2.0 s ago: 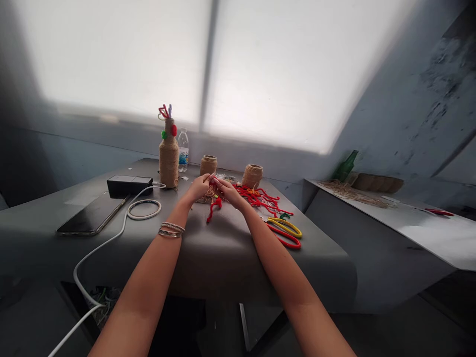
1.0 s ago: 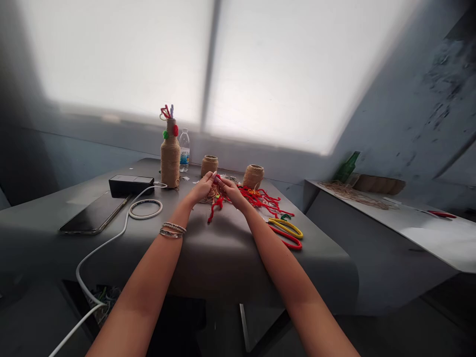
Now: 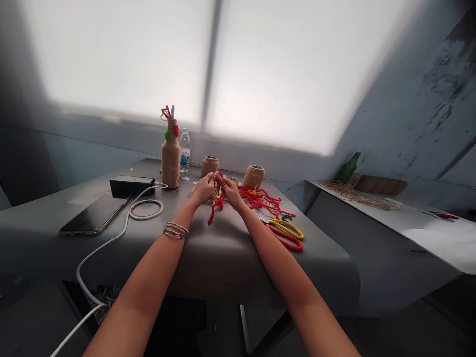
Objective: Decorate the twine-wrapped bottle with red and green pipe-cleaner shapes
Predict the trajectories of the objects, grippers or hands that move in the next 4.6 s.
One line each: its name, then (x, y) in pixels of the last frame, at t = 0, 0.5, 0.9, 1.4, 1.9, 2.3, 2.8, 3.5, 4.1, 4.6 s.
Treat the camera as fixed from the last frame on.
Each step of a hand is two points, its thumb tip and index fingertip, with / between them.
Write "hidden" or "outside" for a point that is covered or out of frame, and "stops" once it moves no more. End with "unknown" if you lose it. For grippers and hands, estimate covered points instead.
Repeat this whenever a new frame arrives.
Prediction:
left hand: (216, 175)/(219, 181) (216, 173)/(218, 181) (214, 174)/(216, 181) (213, 178)/(216, 183) (216, 175)/(219, 182) (216, 175)/(220, 180) (216, 174)/(220, 179) (218, 176)/(222, 179) (183, 157)/(187, 163) (177, 172)/(158, 155)

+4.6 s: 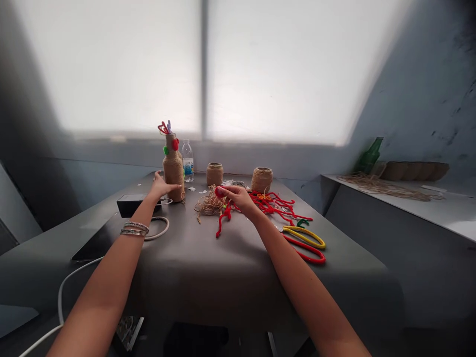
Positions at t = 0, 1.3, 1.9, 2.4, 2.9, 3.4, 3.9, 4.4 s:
twine-wrapped bottle with red and green decorations: (173, 171) (183, 183) stops
small red pipe-cleaner ring: (219, 191) (215, 198) (183, 200) (180, 201) (180, 202) (183, 201) stops
left hand: (181, 186)/(161, 170) (196, 207)/(180, 189) (191, 211)/(177, 185) (187, 210)/(173, 180) (187, 206)/(172, 180) (188, 204)/(173, 180) (187, 205)/(169, 177) (185, 203)/(168, 174)
right hand: (219, 189)/(216, 191) (215, 193)/(212, 195) (186, 199)/(186, 195) (183, 201)/(186, 197) (179, 202)/(190, 192) (184, 206)/(187, 170) (178, 205)/(184, 168) (178, 203)/(187, 169)

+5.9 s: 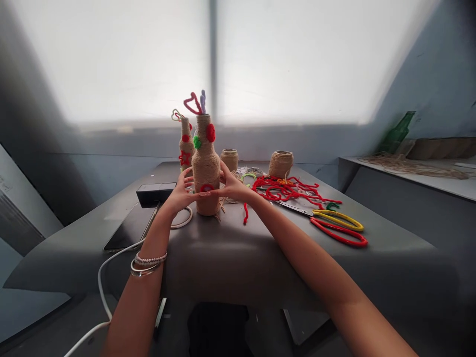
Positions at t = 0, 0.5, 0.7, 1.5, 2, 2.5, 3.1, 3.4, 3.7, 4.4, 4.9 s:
left hand: (210, 192)/(192, 168) (209, 193)/(191, 165) (209, 189)/(189, 165) (200, 175)/(189, 165) (200, 174)/(186, 166) (198, 172)/(189, 168) (179, 163)/(191, 169) (177, 164)/(190, 169) (181, 164)/(195, 169) (175, 164)/(192, 167) (165, 163)/(183, 170)
right hand: (207, 194)/(211, 155) (207, 199)/(212, 154) (204, 198)/(214, 152) (204, 193)/(212, 154) (205, 194)/(212, 156) (199, 192)/(209, 155) (204, 193)/(212, 156) (204, 191)/(213, 157) (206, 190)/(215, 155) (196, 171)/(205, 156) (205, 171)/(198, 154)

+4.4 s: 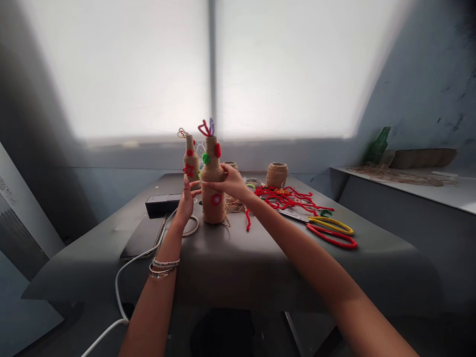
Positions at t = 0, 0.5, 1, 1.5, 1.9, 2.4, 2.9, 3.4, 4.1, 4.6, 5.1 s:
twine-wrapped bottle with red and green decorations: (213, 182) (212, 181) (211, 183) (217, 173) (223, 173) (225, 170) (208, 168) (199, 166) (207, 170) (194, 172) (209, 172)
small red pipe-cleaner ring: (216, 199) (220, 196) (220, 197) (223, 188) (229, 188) (229, 186) (211, 180) (203, 179) (209, 181) (193, 185) (210, 183)
left hand: (184, 178)/(198, 179) (175, 177)/(189, 183) (175, 179)/(185, 184) (200, 211)/(204, 204) (204, 212)/(207, 200) (201, 205)/(202, 206) (199, 199)/(199, 194) (192, 193)/(190, 191) (192, 194)/(191, 192) (208, 202)/(203, 204) (201, 201)/(201, 204)
right hand: (204, 184)/(210, 171) (212, 184)/(205, 169) (201, 181)/(207, 175) (208, 171)/(215, 167) (216, 169)/(222, 165) (220, 165)/(225, 161) (200, 164)/(209, 159) (190, 162)/(199, 159) (197, 165)/(208, 162) (182, 168)/(194, 159) (202, 165)/(212, 161)

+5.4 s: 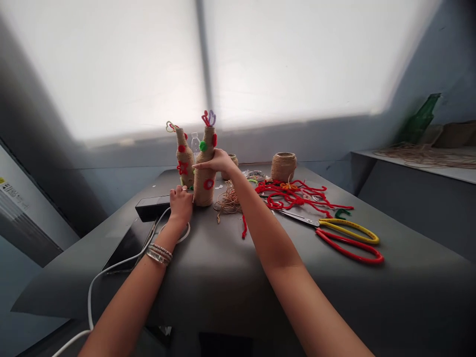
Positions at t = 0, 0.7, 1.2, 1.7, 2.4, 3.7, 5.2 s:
twine-wrapped bottle with red and green decorations: (205, 170) (194, 171) stops
small red pipe-cleaner ring: (209, 184) (196, 187) (195, 187) (195, 187) (187, 188) stops
left hand: (190, 200)/(190, 202) (206, 204)/(202, 200) (205, 206)/(205, 212) (212, 207)/(201, 207) (204, 207)/(200, 212) (192, 208)/(180, 201) (205, 213)/(196, 220)
right hand: (194, 167)/(203, 160) (178, 168)/(195, 157) (179, 169)/(195, 158) (191, 171)/(195, 160) (184, 173)/(195, 158) (215, 205)/(212, 201) (212, 206)/(210, 200)

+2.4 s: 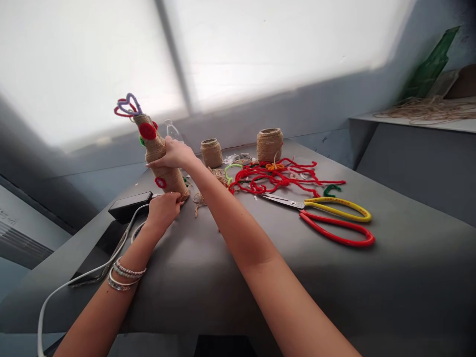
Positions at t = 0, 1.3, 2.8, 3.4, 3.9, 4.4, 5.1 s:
left hand: (181, 200)/(179, 206) (171, 202)/(158, 197) (180, 207)/(173, 215) (162, 207)/(166, 207) (180, 210)/(177, 208) (180, 208)/(174, 206) (179, 202)/(171, 199)
right hand: (148, 166)/(162, 147) (195, 196)/(193, 192) (188, 198)/(189, 191) (193, 196)/(191, 189) (186, 202)/(180, 194) (186, 198)/(179, 191) (184, 197)/(174, 186)

